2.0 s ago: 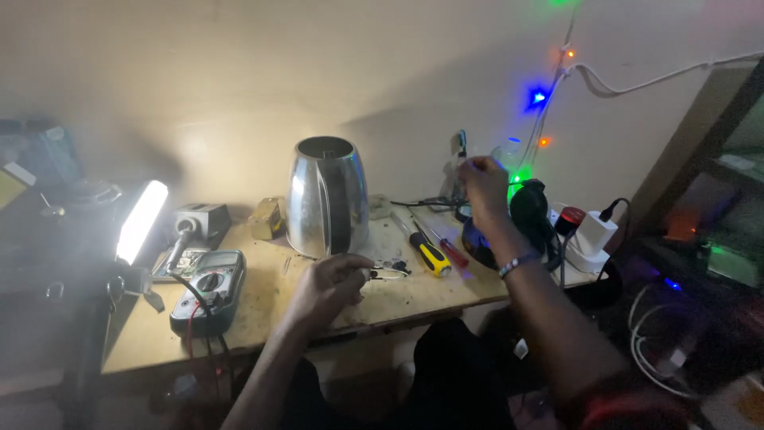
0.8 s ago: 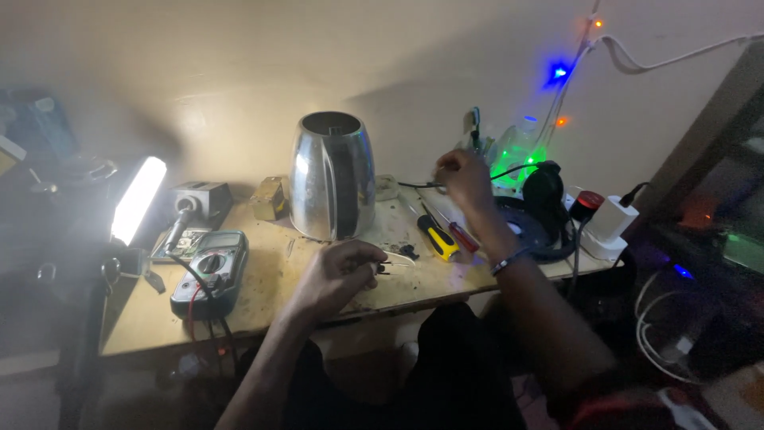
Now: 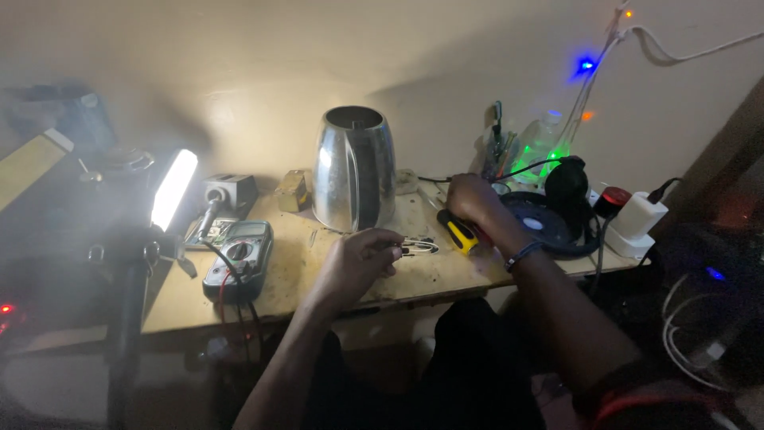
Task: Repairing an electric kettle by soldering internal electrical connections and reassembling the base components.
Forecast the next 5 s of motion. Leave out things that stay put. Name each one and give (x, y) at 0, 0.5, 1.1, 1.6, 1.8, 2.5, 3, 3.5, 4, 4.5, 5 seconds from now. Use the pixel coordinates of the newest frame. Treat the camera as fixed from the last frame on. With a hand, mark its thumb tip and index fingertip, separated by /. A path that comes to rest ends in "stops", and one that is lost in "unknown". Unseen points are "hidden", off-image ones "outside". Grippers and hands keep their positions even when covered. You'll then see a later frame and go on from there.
black tweezers: (457, 187) (460, 173) (438, 207) (434, 209) (449, 205) (444, 221) (443, 223) (467, 207) (438, 227) (430, 233) hidden
left hand: (396, 252)/(402, 241) (403, 260)/(403, 239) (409, 263)/(406, 236) (410, 262)/(406, 236) (399, 253)/(396, 231) (397, 251)/(395, 230) (399, 254)/(397, 234) (396, 258)/(397, 238) (386, 258)/(392, 242) (382, 258)/(392, 242) (370, 259)/(368, 249)
right hand: (447, 191)/(454, 202) (462, 159)/(460, 164) (429, 201)/(424, 199) (435, 198)/(429, 194) (440, 199)/(446, 193) (420, 222)/(430, 214) (416, 228)/(426, 219) (440, 201)/(450, 200) (425, 230)/(423, 224) (432, 218)/(416, 215) (344, 234)/(327, 240)

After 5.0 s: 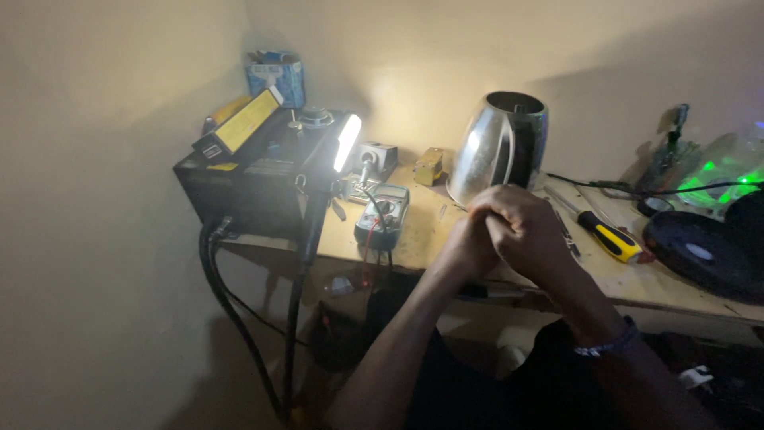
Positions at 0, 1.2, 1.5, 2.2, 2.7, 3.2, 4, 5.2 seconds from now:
small black switch with white wires: hidden (526, 241) (530, 245) (530, 241) (526, 237) (524, 237) (510, 229) (515, 227)
black corded soldering iron: (365, 172) (668, 124) (601, 163) (606, 173) (611, 205) (598, 211) (599, 224) (600, 231)
left hand: (495, 245)/(495, 236) (522, 258)/(525, 235) (528, 256)/(530, 236) (527, 256)/(525, 237) (525, 249)/(525, 230) (527, 248)/(518, 229) (516, 240)/(511, 221) (521, 240)/(510, 222)
right hand: (486, 212)/(469, 214) (717, 109)/(730, 116) (605, 140)/(605, 155) (643, 160)/(635, 163) (650, 175)/(639, 180) (632, 183)/(593, 197) (622, 208)/(621, 212) (587, 217)/(610, 223)

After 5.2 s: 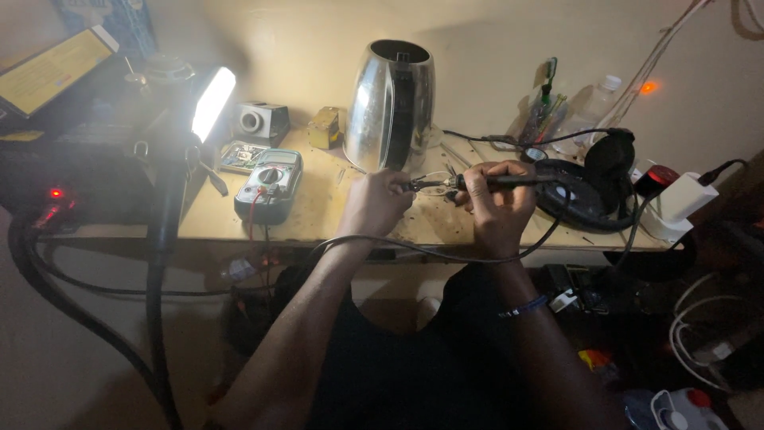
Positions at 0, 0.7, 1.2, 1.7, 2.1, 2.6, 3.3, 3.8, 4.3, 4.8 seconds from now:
stainless steel kettle: (389, 106) (389, 106) (389, 106) (389, 106) (389, 106) (389, 106) (389, 106) (389, 106) (389, 106) (406, 104)
small black switch with white wires: (412, 185) (414, 184) (414, 184) (414, 185) (414, 185) (411, 188) (396, 223) (384, 252) stops
black corded soldering iron: (483, 182) (483, 186) (483, 186) (484, 186) (485, 187) (496, 178) (510, 175) (498, 184) (490, 182) (499, 182)
left hand: (418, 198)/(408, 181) (417, 197)/(409, 180) (415, 197)/(409, 181) (418, 196)/(411, 180) (416, 198)/(409, 180) (407, 197)/(415, 184) (356, 185)/(370, 180) (347, 164)/(357, 165) (358, 172)/(370, 171) (415, 190)/(412, 166)
right hand: (472, 169)/(491, 173) (466, 174)/(484, 176) (464, 174)/(483, 175) (466, 173)/(485, 175) (468, 174)/(488, 175) (501, 167)/(518, 176) (515, 160)/(516, 172) (482, 169)/(490, 172) (479, 169)/(484, 178) (488, 166)/(494, 173)

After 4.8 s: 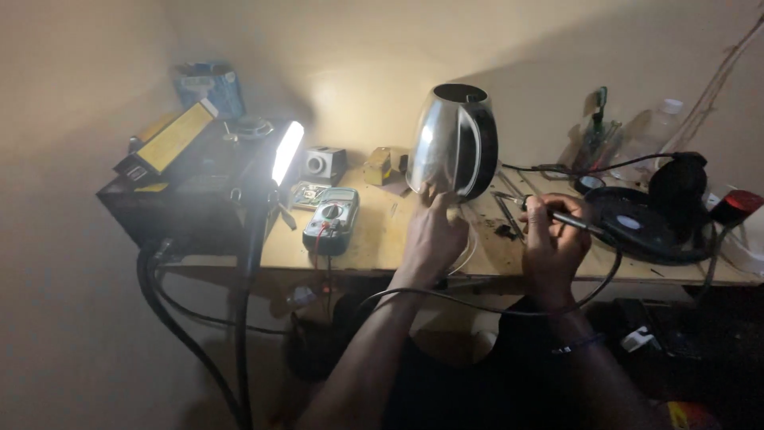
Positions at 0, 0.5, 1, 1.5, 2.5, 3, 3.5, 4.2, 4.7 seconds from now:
stainless steel kettle: (452, 142) (450, 144) (450, 144) (450, 144) (460, 94) (446, 120) (462, 144) (468, 147) (468, 147)
small black switch with white wires: (434, 279) (434, 279) (434, 279) (434, 279) (438, 282) (416, 296) (430, 283) (440, 278) (440, 278)
digital multimeter: (331, 219) (329, 213) (361, 229) (363, 232) (328, 223) stops
left hand: (463, 221)/(460, 198) (361, 226)/(339, 203) (386, 245)/(368, 223) (382, 244)/(368, 226) (463, 139)/(456, 123) (462, 164)/(448, 144) (491, 182)/(482, 166) (414, 176)/(415, 173) (411, 171)/(412, 173)
right hand: (534, 197)/(541, 203) (532, 196)/(540, 206) (535, 198)/(538, 207) (538, 197)/(542, 205) (541, 197)/(548, 206) (544, 198)/(551, 204) stops

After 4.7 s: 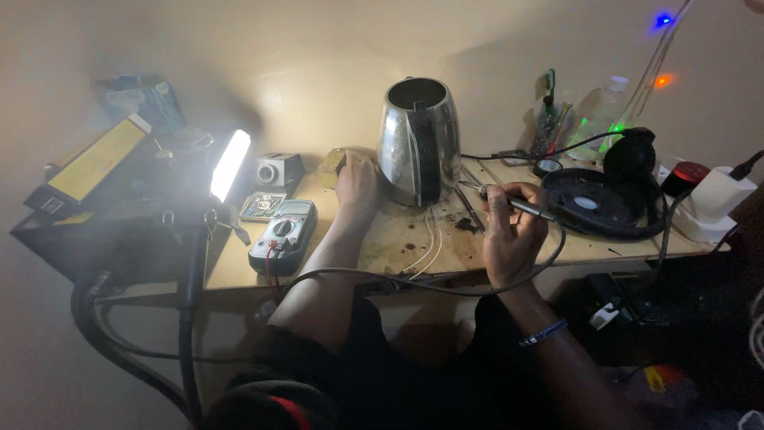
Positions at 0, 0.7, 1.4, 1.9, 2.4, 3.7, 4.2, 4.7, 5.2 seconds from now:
stainless steel kettle: (418, 142) (418, 142) (418, 142) (422, 138) (395, 136) stops
small black switch with white wires: (394, 283) (394, 283) (394, 283) (394, 283) (403, 279) (406, 282) (405, 277) (407, 246) (423, 246)
left hand: (368, 170)/(369, 172) (364, 171)/(363, 175) (360, 186)/(366, 179) (445, 191)/(435, 176) (430, 158)/(410, 167) (430, 243)/(421, 245) (433, 248)/(420, 255) (433, 209)/(430, 223) (424, 209)/(423, 208)
right hand: (496, 187)/(502, 193) (497, 185)/(505, 193) (496, 183)/(500, 193) (492, 185)/(497, 193) (494, 184)/(493, 194) (491, 187)/(498, 195) (493, 186)/(500, 194) (494, 188)/(500, 194) (511, 188)/(520, 195)

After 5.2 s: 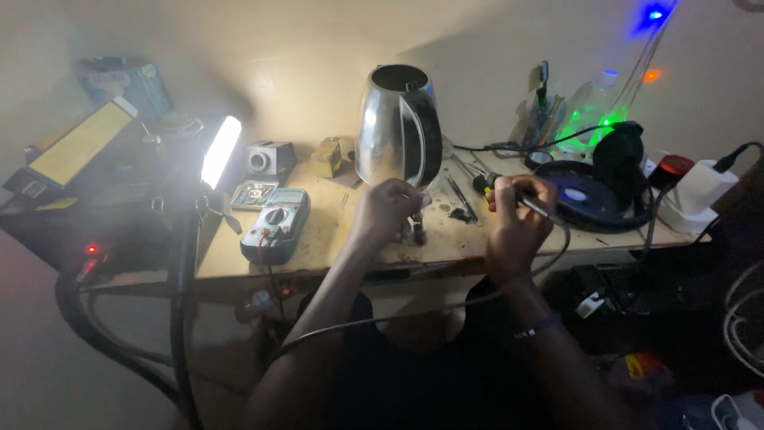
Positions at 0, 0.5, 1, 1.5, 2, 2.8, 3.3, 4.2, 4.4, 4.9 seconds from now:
small black switch with white wires: (418, 235) (414, 240) (396, 231) (395, 231) (393, 231) stops
black corded soldering iron: (511, 191) (506, 193) (497, 205) (464, 196) (456, 198) (457, 202) (460, 201) (464, 200) stops
left hand: (419, 198)/(418, 197) (433, 212)/(433, 193) (406, 212)/(396, 198) (402, 212)/(404, 201) (403, 214)/(404, 203) (358, 203)/(373, 186) (361, 187)/(348, 174) (370, 199)/(377, 190) (371, 202)/(368, 186) (374, 207)/(366, 196)
right hand: (505, 177)/(515, 184) (500, 181)/(509, 186) (495, 189)/(501, 197) (451, 183)/(459, 191) (444, 183)/(450, 193) (442, 190)/(450, 199) (455, 188)/(460, 194) (465, 183)/(470, 192) stops

